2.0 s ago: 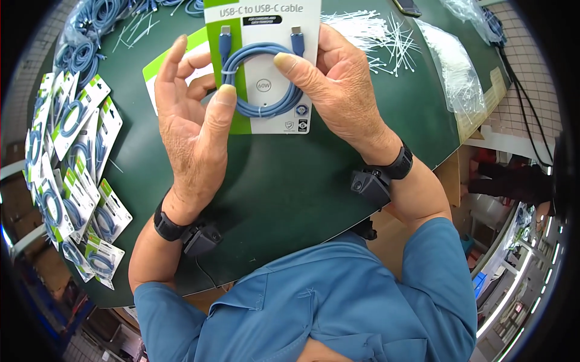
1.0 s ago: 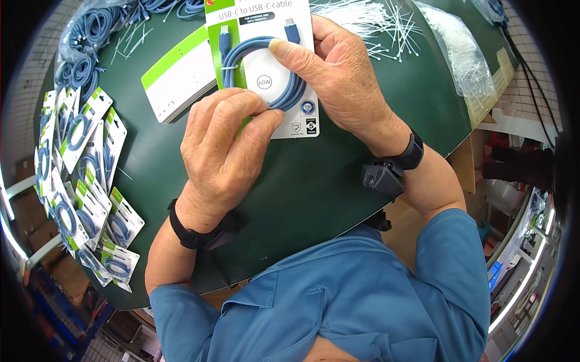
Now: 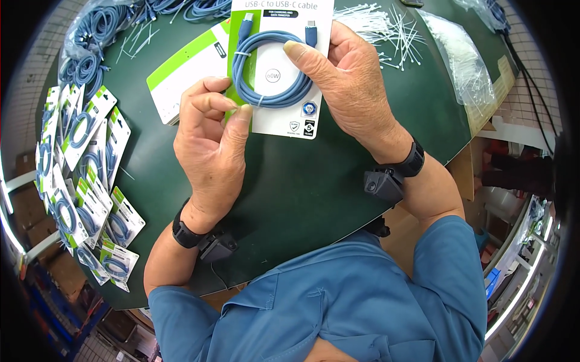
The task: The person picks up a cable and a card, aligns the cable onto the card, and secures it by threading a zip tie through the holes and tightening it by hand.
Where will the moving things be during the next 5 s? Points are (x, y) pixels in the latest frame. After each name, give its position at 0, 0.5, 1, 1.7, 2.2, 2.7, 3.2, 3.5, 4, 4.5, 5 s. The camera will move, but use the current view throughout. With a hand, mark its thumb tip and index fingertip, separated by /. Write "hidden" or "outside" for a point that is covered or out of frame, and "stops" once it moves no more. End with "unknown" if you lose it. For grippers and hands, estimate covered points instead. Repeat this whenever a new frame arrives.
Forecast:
packaging card with coiled blue cable: (275, 56) (268, 62) (264, 59) (232, 123) (245, 108) (241, 110) (250, 124) (253, 121) (138, 60) (105, 63) (134, 57)
left hand: (248, 111)/(233, 96) (244, 99)/(256, 85) (253, 108)/(256, 89) (218, 123)/(189, 67) (233, 102)/(224, 76) (237, 103)/(230, 80) (245, 115)/(236, 88) (245, 112)/(240, 89) (105, 86)/(109, 68) (109, 90)/(105, 79) (128, 91)/(126, 68)
right hand: (286, 47)/(287, 36) (279, 69)/(281, 45) (278, 66)/(275, 37) (257, 127)/(227, 79) (256, 105)/(254, 74) (254, 94)/(219, 72) (267, 103)/(234, 101) (263, 98)/(234, 92) (316, 41)/(315, 32) (333, 57)/(335, 53) (312, 59)/(317, 54)

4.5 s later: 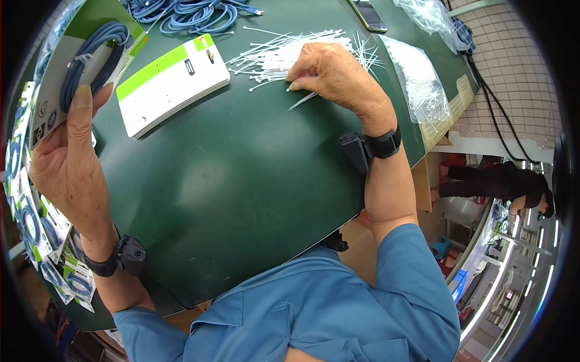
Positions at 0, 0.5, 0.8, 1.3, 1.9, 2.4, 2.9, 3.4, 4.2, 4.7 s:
packaging card with coiled blue cable: (86, 63) (115, 63) (115, 65) (116, 67) (132, 80) (157, 85) (163, 84) (163, 86) stops
white zip tie: hidden hidden hidden hidden hidden (275, 63) (260, 77) (278, 131) (257, 134) (257, 137)
left hand: (86, 93)/(83, 81) (104, 97)/(104, 73) (95, 101)/(98, 70) (95, 103)/(99, 70) (119, 104)/(118, 62) (172, 108)/(160, 88) (178, 113)/(163, 105) (176, 116)/(167, 109) (182, 123)/(171, 116) (183, 128)/(165, 130)
right hand: (296, 80)/(298, 76) (275, 81)/(281, 76) (275, 85)/(282, 78) (276, 83)/(284, 76) (274, 73)/(278, 68) (272, 64)/(268, 59) (265, 84)/(259, 76) (288, 145)/(296, 129) (270, 152)/(273, 133) (270, 157)/(273, 135)

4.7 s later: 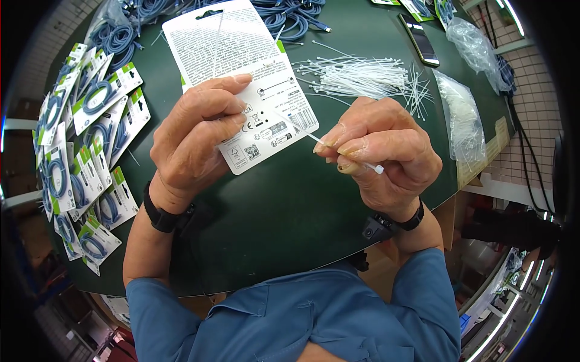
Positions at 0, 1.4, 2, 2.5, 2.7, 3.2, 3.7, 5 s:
packaging card with coiled blue cable: (241, 83) (245, 109) (285, 184) (267, 134) (275, 146) (281, 143) (282, 148) (271, 137)
white zip tie: (332, 147) (312, 148) (328, 128) (259, 139) (264, 148) (290, 151) (300, 151) (282, 163)
left hand: (253, 123)/(237, 121) (269, 150)/(257, 148) (258, 156)/(249, 153) (231, 79)/(240, 73) (243, 89)/(253, 79) (267, 122)/(264, 86) (280, 139)/(268, 95) (259, 112)/(258, 86)
right hand: (338, 166)/(347, 148) (313, 154)/(314, 145) (323, 157)/(317, 141) (294, 134)/(278, 131) (287, 143)/(269, 134) (290, 138)/(283, 134) (300, 137)/(295, 126) (281, 159)/(279, 156)

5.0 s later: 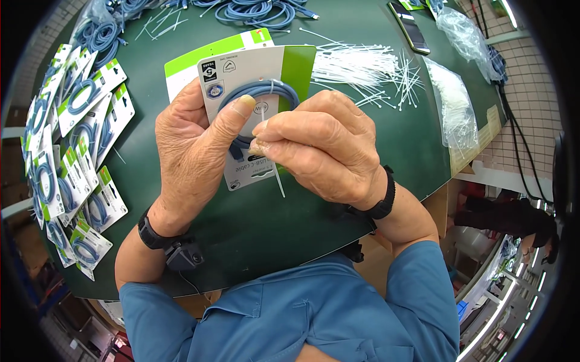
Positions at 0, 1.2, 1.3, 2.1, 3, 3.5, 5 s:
packaging card with coiled blue cable: (257, 125) hidden hidden (261, 118) (237, 151) (241, 143) (277, 140)
white zip tie: (270, 152) (263, 159) (263, 159) (265, 164) (256, 227) (251, 209) (291, 124)
right hand: (269, 148)/(267, 144) (258, 165)/(267, 158) (258, 166)/(265, 159) (262, 179)/(269, 169) (243, 225)/(249, 261) (241, 211)/(242, 235) (298, 135)/(283, 126)

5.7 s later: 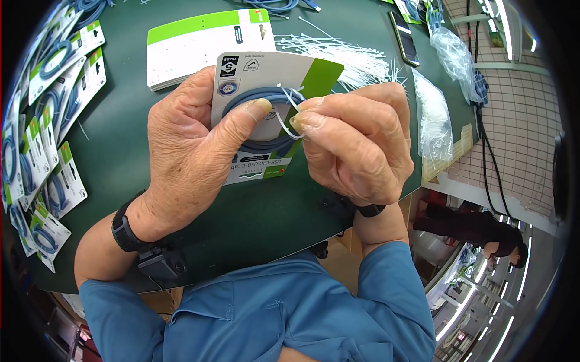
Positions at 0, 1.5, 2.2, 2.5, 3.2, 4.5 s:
packaging card with coiled blue cable: (266, 127) (269, 128) (288, 149) (285, 149) (269, 153) (264, 95)
white zip tie: (297, 129) (289, 126) (289, 141) (290, 141) (286, 80) (267, 47)
left hand: (260, 109)/(259, 67) (265, 117)/(265, 83) (276, 141)/(278, 94) (271, 142)/(270, 93) (280, 139)/(271, 91) (244, 76)/(214, 20)
right hand: (298, 131)/(302, 118) (293, 114)/(287, 106) (308, 87)/(286, 95) (311, 96)/(292, 108) (293, 71)/(300, 72) (304, 77)/(269, 68)

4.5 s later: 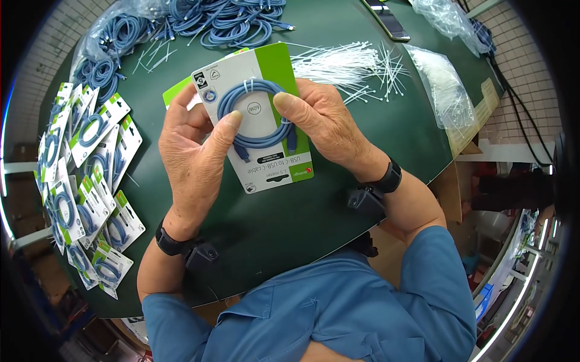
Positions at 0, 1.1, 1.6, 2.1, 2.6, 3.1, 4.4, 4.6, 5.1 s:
packaging card with coiled blue cable: (257, 123) (251, 126) (248, 126) (245, 137) (220, 213) (264, 165) (53, 203) (49, 198) hidden
white zip tie: (246, 86) (241, 87) (239, 88) (244, 95) (197, 164) (270, 127) hidden hidden hidden
left hand: (236, 115)/(202, 78) (235, 108)/(222, 91) (231, 108)/(219, 95) (232, 114)/(219, 103) (202, 196)/(165, 175) (266, 213)/(248, 180) (63, 216)/(59, 212) (58, 226)/(54, 219) (44, 231)/(37, 220)
right hand: (276, 101)/(257, 99) (275, 101)/(255, 95) (273, 101)/(255, 103) (264, 102)/(245, 94) (237, 160)/(209, 147) (293, 142)/(267, 122) (276, 163)/(272, 161) (269, 163)/(266, 158) (265, 170)/(265, 165)

